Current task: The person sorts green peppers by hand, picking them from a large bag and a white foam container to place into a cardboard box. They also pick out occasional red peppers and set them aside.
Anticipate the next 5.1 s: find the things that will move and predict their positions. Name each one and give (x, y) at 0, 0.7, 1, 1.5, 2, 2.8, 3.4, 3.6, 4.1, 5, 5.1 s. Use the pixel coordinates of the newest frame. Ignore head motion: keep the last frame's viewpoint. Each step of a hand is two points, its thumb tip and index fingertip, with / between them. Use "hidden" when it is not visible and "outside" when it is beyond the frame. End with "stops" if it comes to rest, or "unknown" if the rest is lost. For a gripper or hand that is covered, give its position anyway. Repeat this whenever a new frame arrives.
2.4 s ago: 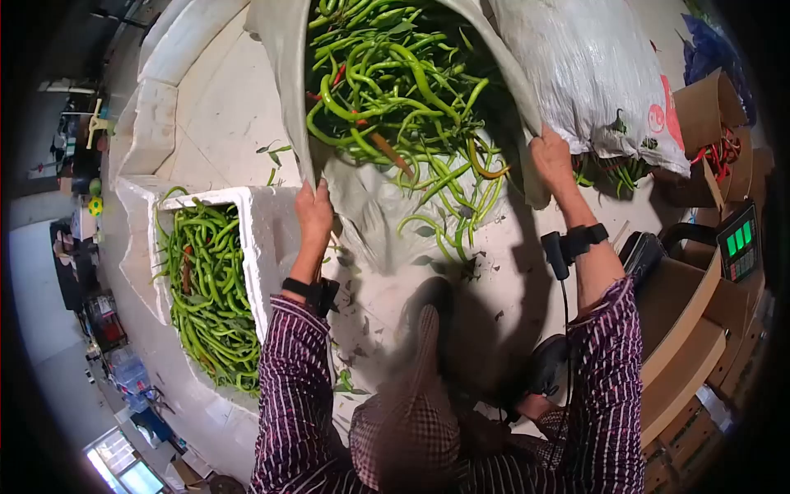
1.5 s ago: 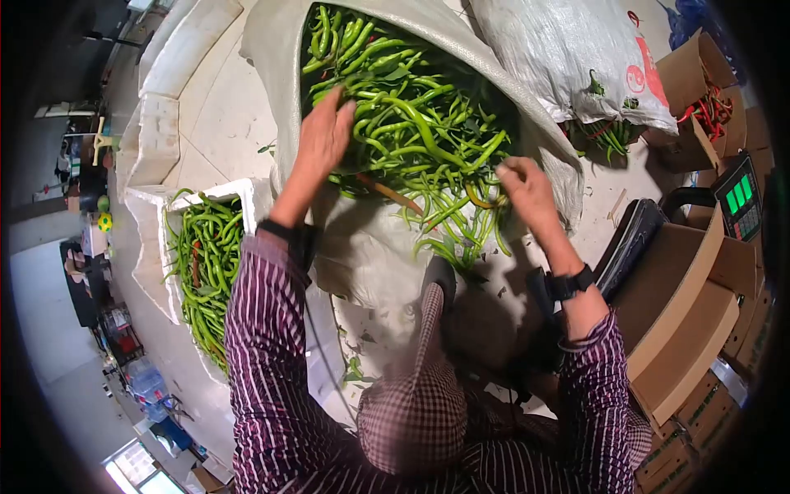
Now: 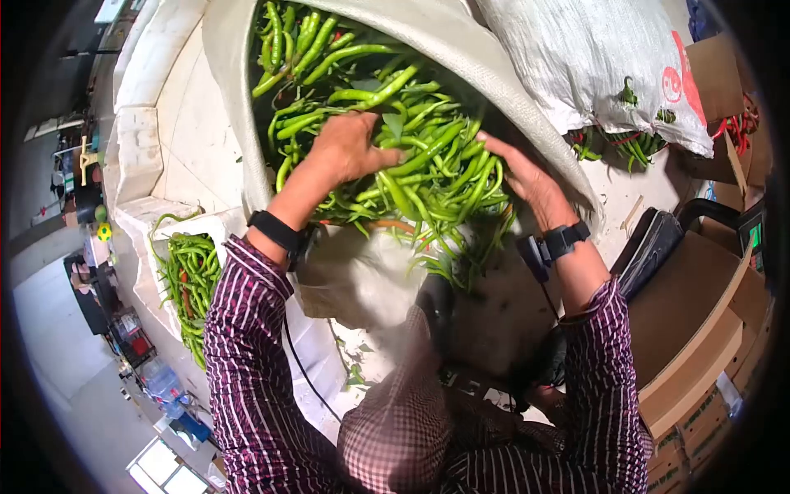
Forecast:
heap of green peppers: (426, 148) (435, 180) (443, 192) (461, 232) stops
bunch of green peppers: hidden hidden hidden hidden hidden hidden (486, 277) (480, 321) (383, 482) (392, 491) (403, 474)
pair of long green peppers: hidden hidden hidden hidden hidden hidden hidden (526, 323) (547, 404) (538, 490) outside
left hand: (403, 156)/(375, 116) (414, 182)/(404, 148) (439, 263)/(434, 231) (458, 349)/(477, 329) (395, 354)/(394, 329) (486, 289)/(481, 267) (474, 298)/(491, 276) (463, 340)/(473, 316) outside/(396, 462) outside/(393, 481) (399, 482)/(402, 465)
right hand: (489, 130)/(482, 123) (495, 168)/(481, 164) (520, 245)/(523, 204) (551, 303)/(564, 277) (544, 345)/(544, 330) (469, 353)/(474, 351) (518, 300)/(519, 278) (519, 335)/(514, 311) (599, 387)/(589, 369) (598, 489)/(589, 492) outside

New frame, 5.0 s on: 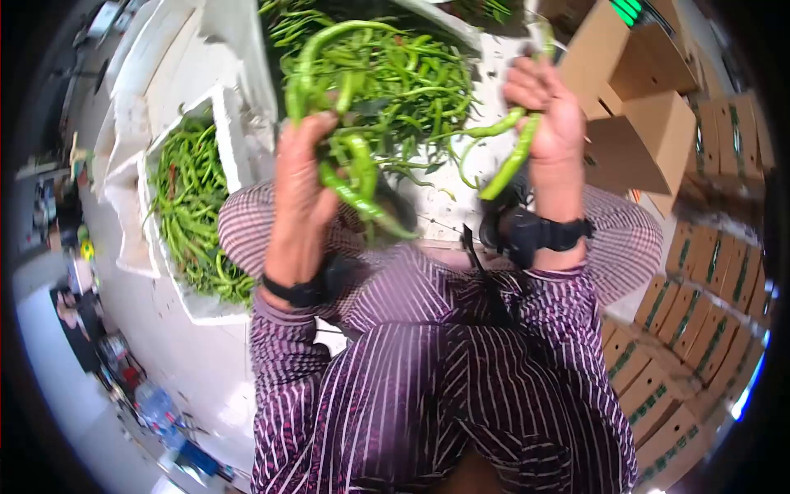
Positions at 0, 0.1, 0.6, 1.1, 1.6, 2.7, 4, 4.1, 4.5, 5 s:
bunch of green peppers: (336, 130) (349, 134) (323, 151) (358, 143) (372, 143) (396, 153) (391, 190) (396, 191) (379, 170) (399, 171)
pair of long green peppers: (516, 136) (528, 110) (156, 285) hidden hidden hidden hidden hidden hidden hidden
curved green pepper: hidden hidden hidden hidden (423, 167) (485, 74) hidden hidden hidden hidden
long green pepper: hidden hidden hidden hidden hidden (524, 178) (310, 173) (337, 159) (532, 162) (459, 182)
left hand: (329, 114)/(333, 97) (344, 130)/(346, 115) (340, 151)/(344, 133) (349, 150)/(368, 121) (349, 148)/(378, 139) (386, 156)/(417, 130) (360, 137)/(384, 133) (365, 132)/(387, 127) (381, 154)/(392, 154) (392, 174)/(413, 182)
right hand: (547, 57)/(531, 49) (558, 25)/(538, 12) (141, 141)/(144, 127) (462, 73)/(441, 83) (445, 166)/(440, 125) (501, 104)/(498, 107) (281, 98)/(267, 122) (316, 87)/(299, 107) (527, 97)/(513, 99) (450, 131)/(435, 124)

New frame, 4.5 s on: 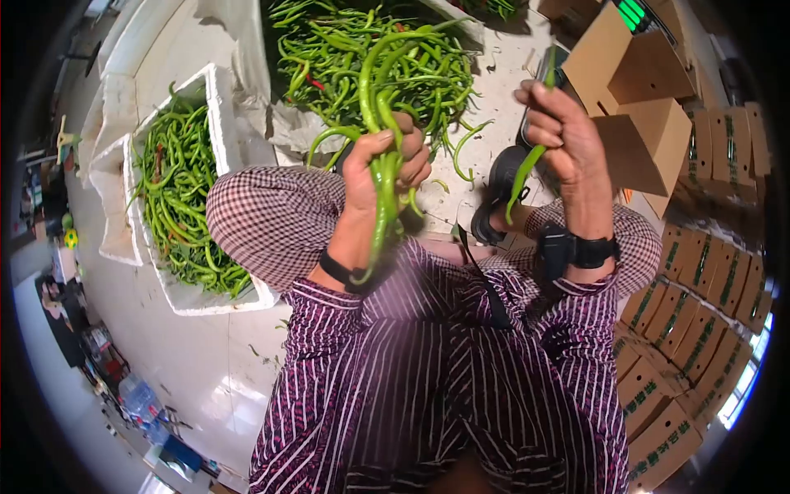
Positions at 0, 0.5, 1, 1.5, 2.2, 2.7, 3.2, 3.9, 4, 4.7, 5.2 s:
bunch of green peppers: (383, 148) (407, 149) (414, 145) (393, 135) (431, 162) (404, 155) (437, 182) (397, 170) (385, 166) (397, 161) (400, 152)
long green pepper: (537, 151) (462, 168) (505, 160) (528, 163) (472, 197) (499, 199) (477, 195) (503, 163) (502, 164) hidden hidden
thin wavy green pepper: hidden (457, 114) (497, 125) (539, 123) (498, 139) (524, 147) (512, 137) (547, 121) (545, 123) hidden hidden
slender green pepper: hidden hidden hidden hidden (466, 125) (512, 148) (491, 171) (522, 135) (520, 138) hidden hidden
long bent green pepper: hidden hidden hidden hidden hidden (434, 82) (479, 148) (531, 83) (528, 85) hidden hidden
left hand: (387, 131)/(398, 133) (399, 152)/(421, 161) (418, 136)/(444, 110) (393, 129)/(411, 114) (437, 143)/(443, 135) (398, 115)/(425, 113) (454, 151)/(457, 142) (399, 121)/(430, 113) (380, 113)/(413, 110) (382, 110)/(416, 112) (388, 113)/(418, 107)
right hand: (535, 86)/(521, 87) (456, 116)/(439, 108) (527, 106)/(518, 102) (559, 115)/(551, 105) (464, 142)/(457, 130) (521, 131)/(501, 126) (481, 127)/(476, 130) (537, 98)/(518, 90) (535, 102)/(515, 92) (635, 101)/(636, 82) (466, 144)/(448, 142)

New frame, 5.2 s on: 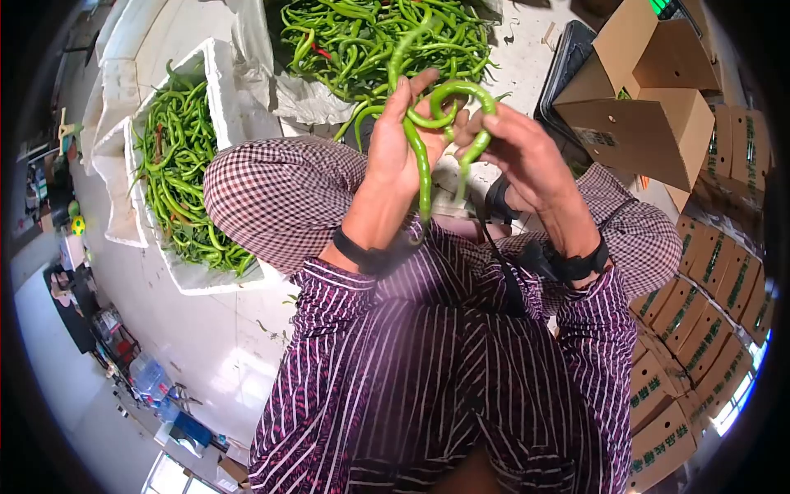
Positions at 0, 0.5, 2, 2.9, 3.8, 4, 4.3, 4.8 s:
bunch of green peppers: (413, 123) (442, 90) (558, 27) (740, 129) hidden hidden hidden hidden
left hand: (400, 81)/(433, 75) (457, 92)/(462, 89) (480, 120)/(487, 107) (490, 184)/(505, 161) (385, 54)/(385, 47) (414, 59)/(418, 32) (425, 71)/(423, 43) (443, 60)/(420, 21)
right hand: (488, 118)/(467, 115) (511, 94)/(491, 98) (576, 58)/(565, 27) unknown

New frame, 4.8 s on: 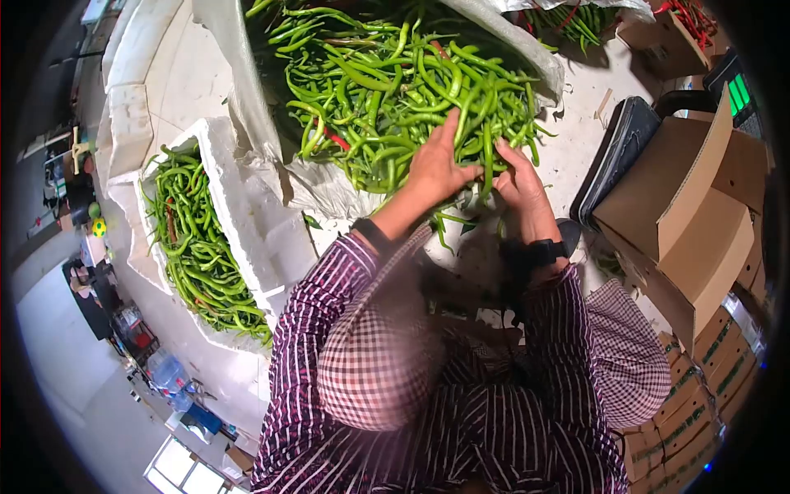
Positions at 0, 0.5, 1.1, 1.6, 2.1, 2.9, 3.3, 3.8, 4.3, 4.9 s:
handful of green peppers: (479, 123) (495, 128) (466, 154) (483, 161) hidden hidden hidden hidden hidden hidden
bunch of long green peppers: hidden hidden hidden hidden (456, 150) (463, 172) (477, 180) (446, 196) outside (428, 432)
thick green pepper with stem: hidden hidden hidden hidden hidden hidden hidden (606, 101) hidden (507, 436)
left hand: (477, 174)/(453, 113) (475, 180)/(467, 117) (420, 159)/(406, 129) (467, 116)/(452, 91) (442, 142)/(438, 128) (463, 181)/(438, 159) (496, 186)/(485, 160) (496, 193)/(485, 156) unknown
right hand: (498, 139)/(489, 128) (496, 150)/(493, 115) (500, 173)/(493, 155) (506, 212)/(500, 175) (500, 149)/(502, 140) (478, 190)/(470, 169) (472, 214)/(486, 181) (441, 309)/(490, 245) (635, 365)/(643, 317) (556, 329)/(519, 324)

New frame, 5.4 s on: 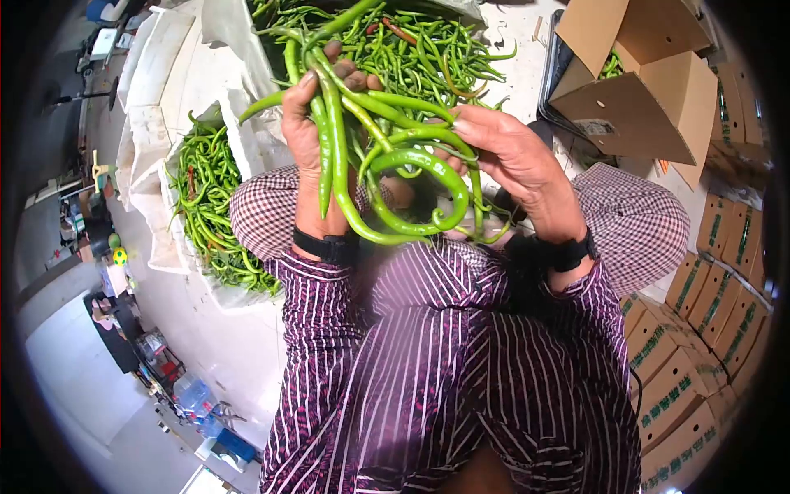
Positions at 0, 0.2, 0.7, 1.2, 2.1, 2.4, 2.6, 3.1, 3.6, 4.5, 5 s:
bunch of long green peppers: (358, 136) (357, 135) (371, 137) (384, 143) (415, 139) (424, 145) (408, 142) (396, 148) (379, 139) (370, 145) (395, 147)
thick green pepper with stem: (352, 16) (371, 13) (445, 9) (467, 77) (516, 85) (542, 110) (598, 114) (495, 121) (504, 150) (429, 73) (429, 112)
thin curved green pepper: hidden hidden hidden hidden hidden hidden hidden (468, 155) (489, 181) (173, 247) hidden
left hand: (302, 76)/(337, 45) (308, 85)/(345, 48) (347, 96)/(393, 48) (382, 93)/(401, 72) (445, 120)/(445, 82) (462, 128)/(461, 90) (429, 103)/(427, 87) (378, 80)/(405, 51) (327, 72)/(347, 40) (323, 91)/(335, 81) (351, 86)/(375, 64)
right hand: (460, 123)/(435, 130) (470, 114)/(463, 92) (455, 23)/(447, 7) (459, 89)/(472, 82) (513, 95)/(517, 88) (550, 127)/(550, 107) (592, 124)/(592, 104) (486, 139)/(474, 128) (496, 186)/(468, 141) (341, 2)/(340, 16) (406, 145)/(411, 132)

